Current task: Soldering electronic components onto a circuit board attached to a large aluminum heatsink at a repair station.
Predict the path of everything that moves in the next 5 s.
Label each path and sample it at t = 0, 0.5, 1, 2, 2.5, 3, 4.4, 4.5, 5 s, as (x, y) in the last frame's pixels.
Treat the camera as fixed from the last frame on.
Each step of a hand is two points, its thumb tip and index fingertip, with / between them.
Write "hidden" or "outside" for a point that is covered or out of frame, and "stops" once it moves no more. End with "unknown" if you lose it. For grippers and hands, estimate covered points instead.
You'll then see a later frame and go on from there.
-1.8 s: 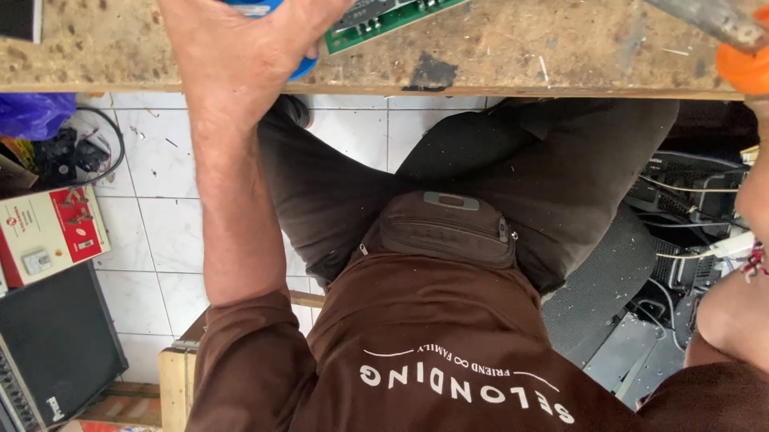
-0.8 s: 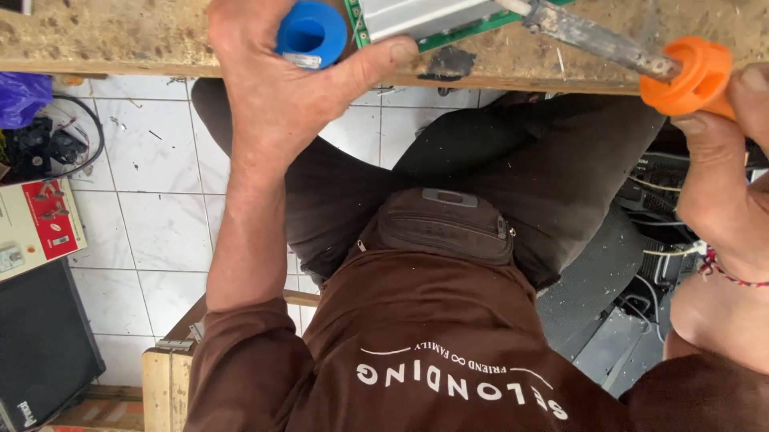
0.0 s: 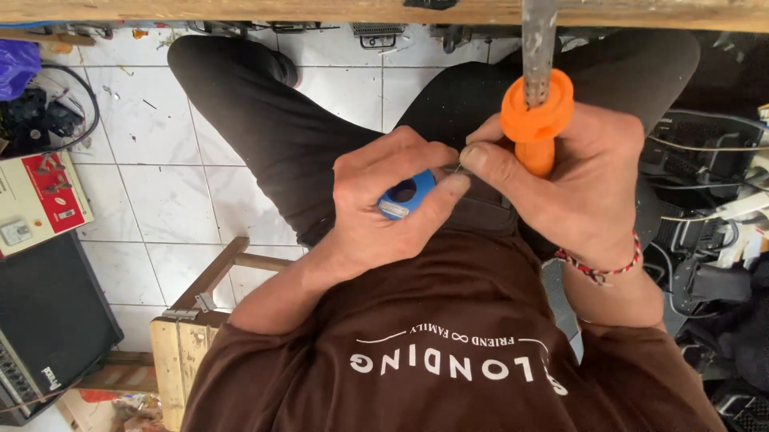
orange-handled soldering iron: (537, 108) (626, 83) (503, 135) (493, 114) (491, 114) (491, 115) (464, 137) (464, 136) (488, 145)
blue spool of solder wire: (406, 196) (396, 189) (287, 140) (285, 119) (284, 112) (282, 109) (286, 83) (286, 80) (282, 86)
left hand: (465, 178)/(460, 167) (437, 165)/(441, 159) (313, 78)/(317, 81) (316, 53)/(323, 61) (314, 44)/(324, 58) (313, 41)/(321, 54) (310, 19)/(320, 31) (308, 17)/(320, 36) (306, 18)/(319, 17)
right hand: (466, 147)/(476, 141) (518, 111)/(518, 134) (513, 171)/(536, 137) (545, 160)/(524, 111) (551, 162)/(519, 120) (545, 156)/(517, 123) (514, 195)/(469, 163) (517, 193)/(470, 164) (539, 194)/(505, 176)

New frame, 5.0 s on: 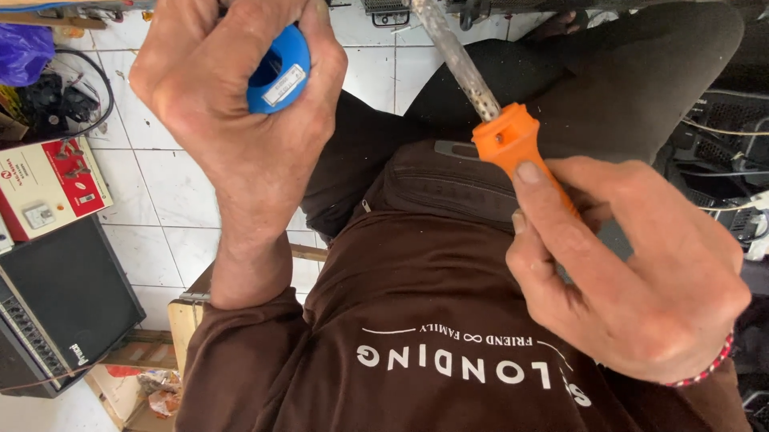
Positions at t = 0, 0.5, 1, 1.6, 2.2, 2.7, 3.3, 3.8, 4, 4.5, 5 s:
orange-handled soldering iron: (506, 136) (499, 116) (500, 115) (528, 157) (516, 112) (504, 109) (512, 113) (494, 113) (496, 117) (539, 125) (510, 111)
blue spool of solder wire: (279, 72) (282, 63) (289, 57) (270, 92) (307, 53) (309, 45) (315, 47) (315, 41) (317, 42) (316, 69) (307, 52)
left hand: outside outside outside (312, 5)/(317, 19) outside outside outside outside outside outside outside
right hand: (562, 191)/(524, 171) (562, 167)/(514, 148) (561, 169)/(520, 147) (600, 198)/(550, 189) (591, 167)/(539, 142) (572, 161)/(528, 141) (574, 161)/(533, 144) (555, 172)/(512, 136) (566, 175)/(515, 142) (589, 185)/(565, 162) (577, 162)/(532, 143)

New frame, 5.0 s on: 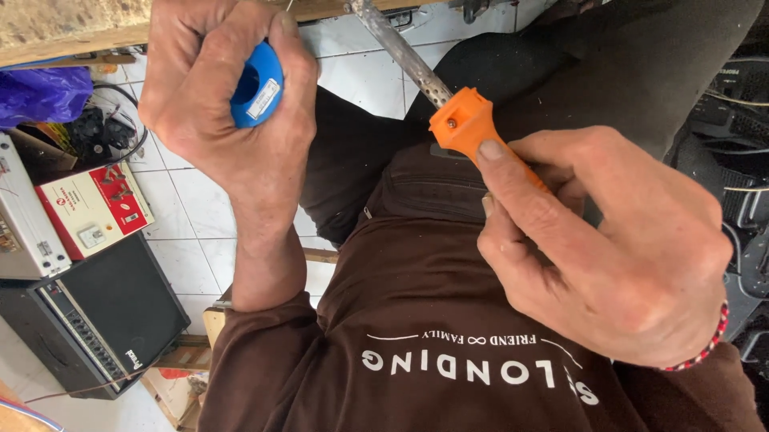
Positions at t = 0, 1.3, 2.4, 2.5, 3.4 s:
orange-handled soldering iron: (463, 121) (490, 115) (465, 114) (465, 114) (477, 121)
blue spool of solder wire: (257, 86) (274, 78) (284, 74) (285, 76) (264, 92)
left hand: (273, 12)/(286, 10) (295, 4)/(303, 8) (287, 1)/(300, 5) (287, 2)/(298, 10) (271, 5)/(285, 7)
right hand: (537, 166)/(484, 152) (568, 169)/(527, 146) (541, 164)/(488, 150) (540, 161)/(488, 147) (539, 157)/(521, 169)

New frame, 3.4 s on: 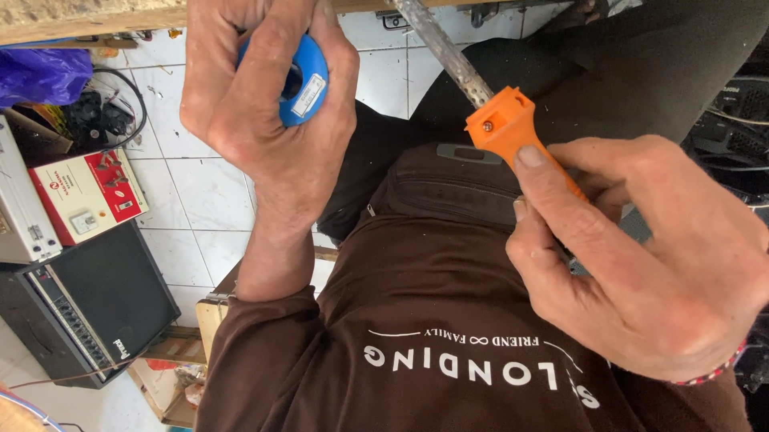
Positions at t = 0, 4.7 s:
blue spool of solder wire: (294, 82) outside
right hand: (560, 161)/(543, 172) (622, 70)/(643, 53)

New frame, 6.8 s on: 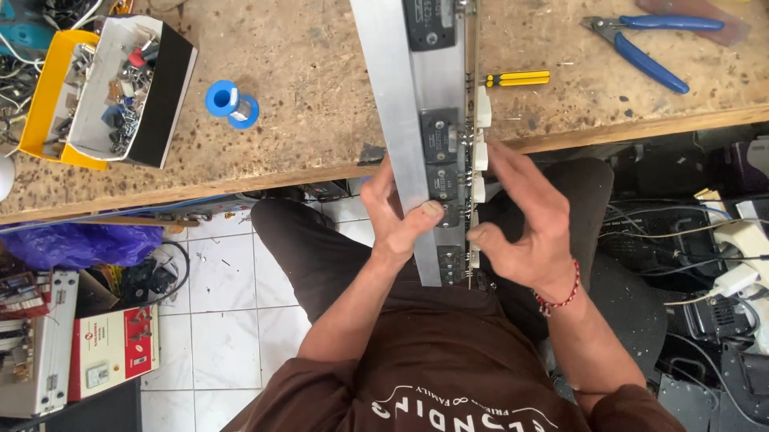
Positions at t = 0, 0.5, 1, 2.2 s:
green circuit board on aluminum heatsink: (433, 120) (402, 137) (405, 139) (431, 142)
left hand: (450, 203)/(433, 176) (386, 216)/(400, 182) (405, 209)/(409, 185) (436, 224)/(406, 152)
right hand: (466, 228)/(485, 150) (404, 245)/(464, 165) (423, 229)/(447, 157) (436, 242)/(428, 180)

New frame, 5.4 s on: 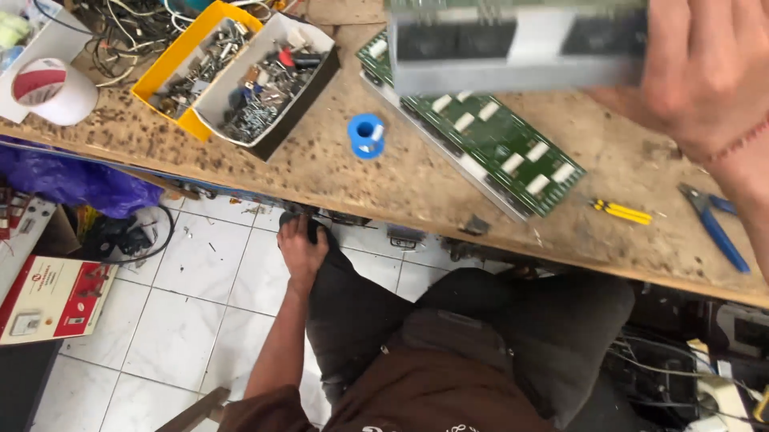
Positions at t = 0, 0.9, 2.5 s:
green circuit board on aluminum heatsink: (541, 43) (637, 304) (654, 285)
left hand: (320, 229)/(307, 214) (539, 332)/(502, 234) unknown
right hand: (552, 62)/outside (622, 320)/(716, 271) (694, 278)/(650, 283)

